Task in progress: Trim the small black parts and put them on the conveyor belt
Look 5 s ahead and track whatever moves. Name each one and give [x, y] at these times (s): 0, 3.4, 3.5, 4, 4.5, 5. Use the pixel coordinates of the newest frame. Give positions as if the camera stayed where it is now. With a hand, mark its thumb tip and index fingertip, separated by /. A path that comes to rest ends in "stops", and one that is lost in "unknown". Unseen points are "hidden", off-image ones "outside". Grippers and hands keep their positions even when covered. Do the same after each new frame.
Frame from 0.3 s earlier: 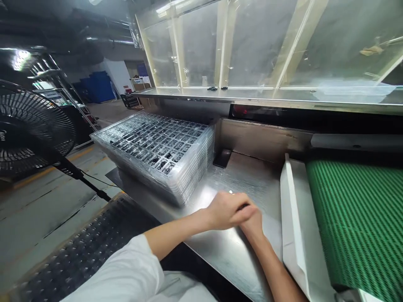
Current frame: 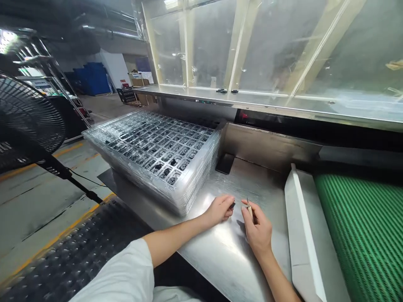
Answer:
small trimming knife with pale handle: [250, 211] hidden hidden hidden [259, 216] [247, 213]
left hand: [236, 197]/[230, 205] [127, 201]/[124, 202] [126, 201]/[124, 202] [131, 218]/[133, 218] [228, 215]/[232, 224] [240, 193]/[242, 208]

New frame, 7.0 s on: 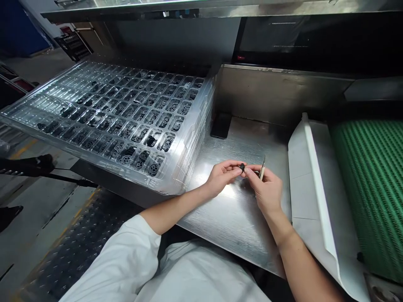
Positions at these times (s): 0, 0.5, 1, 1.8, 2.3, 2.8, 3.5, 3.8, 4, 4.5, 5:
small trimming knife with pale handle: [262, 172] [248, 171] [246, 172] [247, 172] [246, 172] [248, 171] [261, 177] [267, 175] [265, 175] [255, 178] [262, 177]
right hand: [246, 168]/[245, 169] [249, 172]/[241, 177] [247, 173]/[243, 182] [247, 173]/[245, 183] [248, 173]/[247, 184] [249, 173]/[248, 184] [248, 171]/[247, 180] [254, 170]/[252, 176] [254, 170]/[250, 175] [247, 172]/[246, 180] [250, 172]/[250, 179]

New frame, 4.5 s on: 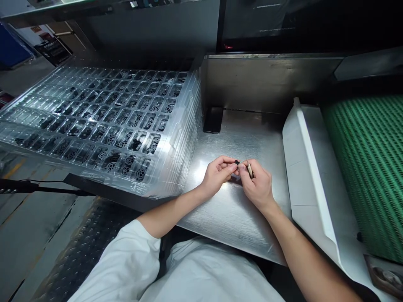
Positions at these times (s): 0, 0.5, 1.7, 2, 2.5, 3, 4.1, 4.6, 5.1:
small trimming knife with pale handle: [250, 170] [257, 169] [230, 176] [236, 176] [258, 164] [256, 165] [239, 165] stops
small black plastic part: [237, 164] [235, 166] [222, 160] [222, 161] [237, 163] [239, 163] [234, 159] stops
left hand: [241, 165]/[238, 163] [238, 164]/[236, 164] [225, 156]/[220, 159] [224, 158]/[221, 160] [238, 165]/[242, 158] [239, 163]/[242, 159] [235, 161]/[238, 155] stops
right hand: [241, 166]/[241, 173] [245, 165]/[245, 172] [223, 175]/[217, 168] [224, 174]/[224, 172] [240, 162]/[241, 163] [241, 162]/[239, 166] [241, 166]/[237, 175] stops

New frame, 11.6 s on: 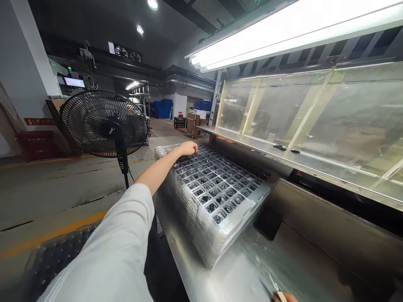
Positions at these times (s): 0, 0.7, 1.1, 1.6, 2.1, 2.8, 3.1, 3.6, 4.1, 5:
small trimming knife with pale handle: hidden [283, 300] [285, 298] [288, 294] [285, 297] [281, 292] stops
left hand: [193, 151]/[197, 153] [221, 159]/[226, 163] outside outside outside outside outside outside outside outside

